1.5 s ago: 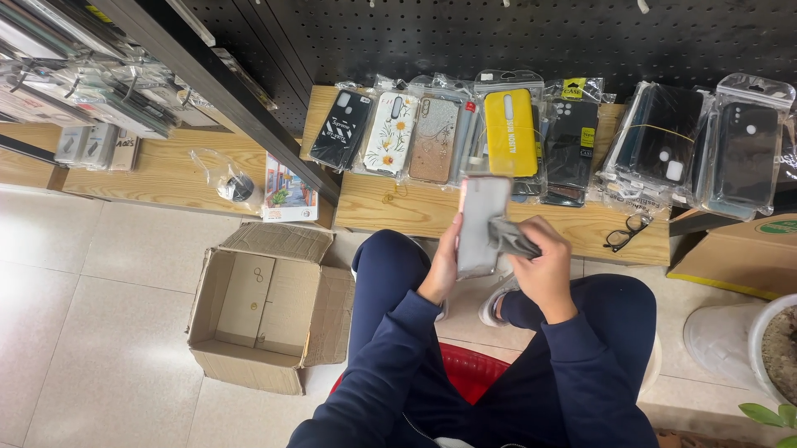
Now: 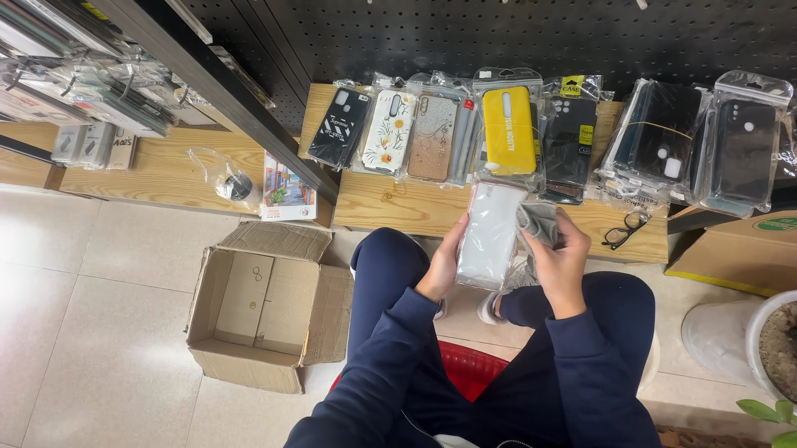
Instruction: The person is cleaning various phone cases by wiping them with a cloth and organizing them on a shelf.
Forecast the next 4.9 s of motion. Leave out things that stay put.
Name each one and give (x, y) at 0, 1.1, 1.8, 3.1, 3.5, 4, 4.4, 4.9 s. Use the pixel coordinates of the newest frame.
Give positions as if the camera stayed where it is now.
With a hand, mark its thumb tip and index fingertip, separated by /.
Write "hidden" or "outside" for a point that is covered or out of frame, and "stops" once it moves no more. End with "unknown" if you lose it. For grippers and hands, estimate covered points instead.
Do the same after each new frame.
gray cleaning cloth: (538, 227) (527, 229) (534, 224) (538, 230) (535, 230) (537, 226) (529, 229) (505, 240)
left hand: (468, 207)/(483, 203) (493, 226)/(510, 212) (491, 225)/(508, 219) (496, 233)/(517, 252) (490, 234)/(512, 256) (474, 223)/(515, 233) (471, 219)/(517, 220) (466, 217)/(493, 208)
right hand: (521, 225)/(527, 220) (519, 226)/(520, 227) (529, 221)/(529, 228) (532, 222)/(531, 228) (529, 224)/(527, 228) (530, 217)/(532, 227) (524, 229)/(522, 231) (498, 233)/(497, 236)

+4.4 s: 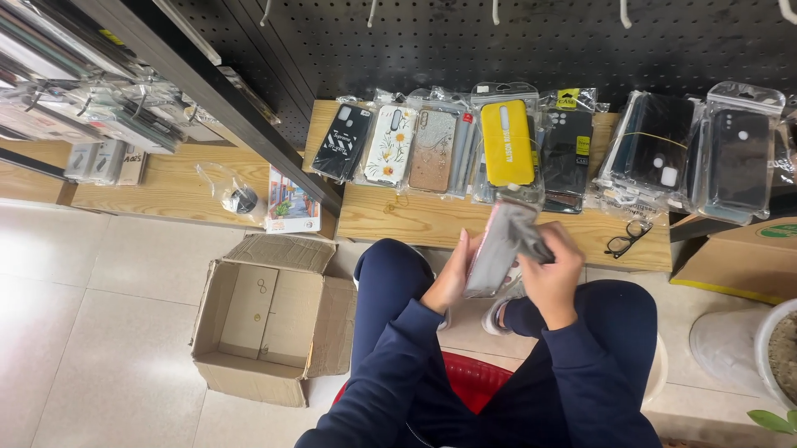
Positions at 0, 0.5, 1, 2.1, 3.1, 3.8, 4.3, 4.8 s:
pink phone case in clear plastic sleeve: (496, 249) (482, 239) (484, 238) (467, 230) (485, 239) (510, 253) (503, 263) (498, 263)
gray cleaning cloth: (529, 239) (506, 250) (513, 241) (514, 245) (528, 238) (553, 228) (529, 239) (528, 233)
left hand: (471, 230)/(516, 230) (466, 227)/(493, 219) (490, 234)/(493, 213) (473, 218)/(468, 218) (496, 232)/(490, 228) (515, 270)/(520, 236) (519, 250)/(524, 237) (489, 225)/(505, 237)
right hand: (524, 239)/(522, 241) (498, 243)/(497, 247) (511, 237)/(508, 238) (501, 249)/(506, 247) (520, 234)/(522, 238) (545, 227)/(550, 228) (521, 231)/(524, 239) (517, 233)/(522, 235)

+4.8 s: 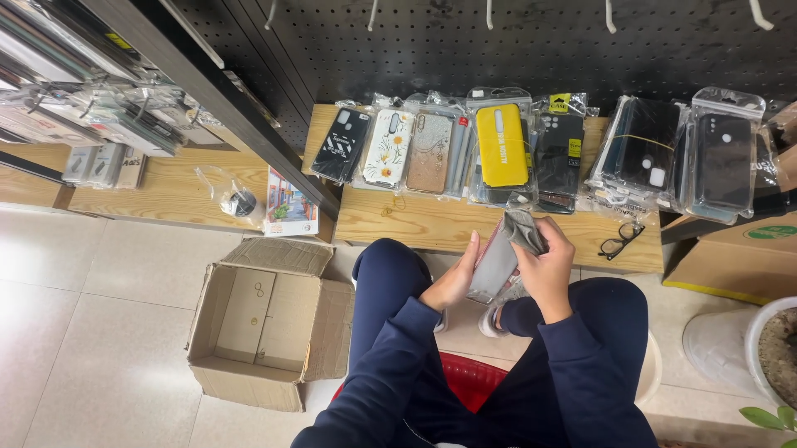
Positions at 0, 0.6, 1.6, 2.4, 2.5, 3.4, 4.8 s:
pink phone case in clear plastic sleeve: (496, 261) (487, 273) (456, 334) (457, 342) (460, 343) (459, 326) (466, 333)
gray cleaning cloth: (524, 233) (558, 252) (509, 306) (478, 326) (481, 324) (486, 325) (494, 328)
left hand: (487, 224)/(502, 237) (466, 265)/(496, 261) (444, 321)/(472, 323) (450, 325)/(469, 304) (455, 326)/(475, 309) (444, 311)/(475, 302) (468, 324)/(481, 313)
right hand: (514, 233)/(519, 235) (554, 241)/(553, 248) (498, 306)/(515, 293) (478, 329)/(474, 321) (480, 332)/(480, 323) (486, 330)/(482, 320) (489, 329)/(492, 325)

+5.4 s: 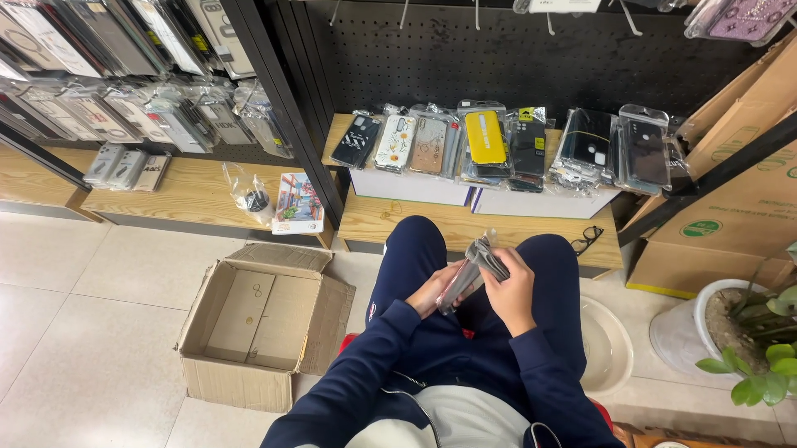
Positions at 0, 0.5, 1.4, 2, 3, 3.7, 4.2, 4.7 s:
pink phone case in clear plastic sleeve: (462, 279) (461, 279) (459, 280) (463, 287) (460, 276) (458, 277) (458, 271) (455, 264)
left hand: (464, 267)/(472, 262) (462, 267)/(472, 266) (460, 257)/(473, 273) (466, 265)/(479, 284) (457, 252)/(478, 271) (461, 257)/(474, 269) (454, 248)/(477, 271) (440, 243)/(477, 266)

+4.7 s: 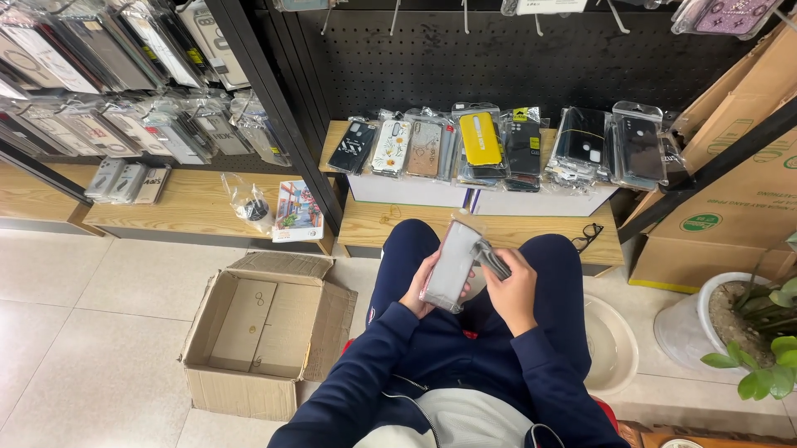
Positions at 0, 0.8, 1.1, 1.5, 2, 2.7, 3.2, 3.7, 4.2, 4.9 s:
pink phone case in clear plastic sleeve: (452, 265) (466, 277) (464, 281) (458, 275) (451, 261) (452, 256) (459, 278) (464, 274) (440, 255) (451, 262)
gray cleaning cloth: (492, 259) (503, 256) (495, 262) (481, 262) (452, 278) (450, 275) (479, 261) (496, 258) (472, 268) (481, 260)
left hand: (437, 244)/(474, 266) (465, 265)/(475, 273) (467, 266)/(478, 276) (450, 254)/(475, 274) (438, 239)/(463, 248) (446, 251)/(456, 257) (457, 251)/(470, 259) (473, 263)/(472, 257) (433, 243)/(438, 245) (445, 252)/(451, 248)
right hand: (485, 262)/(487, 256) (496, 256)/(499, 251) (486, 259)/(491, 255) (474, 263)/(475, 256) (447, 279)/(444, 271) (449, 277)/(446, 264) (475, 267)/(477, 251) (491, 260)/(490, 247) (467, 273)/(468, 262) (468, 257)/(472, 253)

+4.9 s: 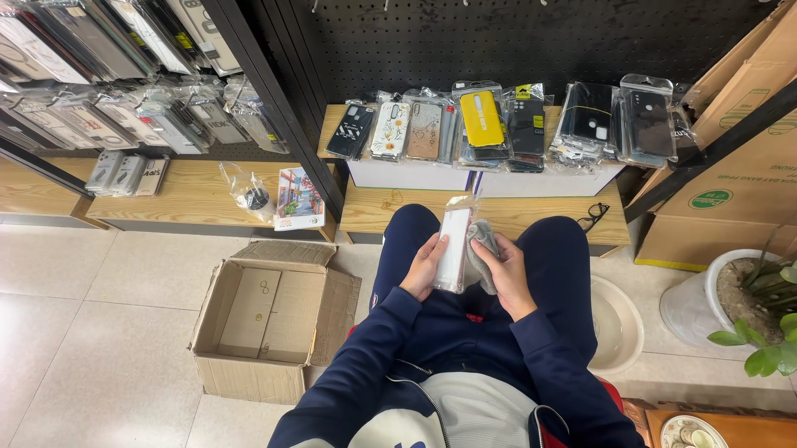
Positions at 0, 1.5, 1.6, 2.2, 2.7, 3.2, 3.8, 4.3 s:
pink phone case in clear plastic sleeve: (453, 248) (455, 267) (455, 265) (450, 256) (445, 251) (456, 261) stops
gray cleaning cloth: (483, 245) (480, 245) (477, 246) (467, 255) (470, 253) (489, 242) (482, 244) (475, 247)
left hand: (446, 237)/(453, 233) (460, 228)/(473, 235) (460, 229)/(473, 237) (451, 228)/(466, 237) (439, 228)/(458, 236) (455, 231)/(468, 240) (461, 238)/(472, 250) (458, 240)/(472, 253)
right hand: (470, 242)/(473, 238) (469, 252)/(477, 243) (467, 253)/(475, 244) (457, 262)/(462, 251) (462, 259)/(468, 250) (481, 246)/(488, 240) (472, 249)/(478, 243) (467, 252)/(472, 245)

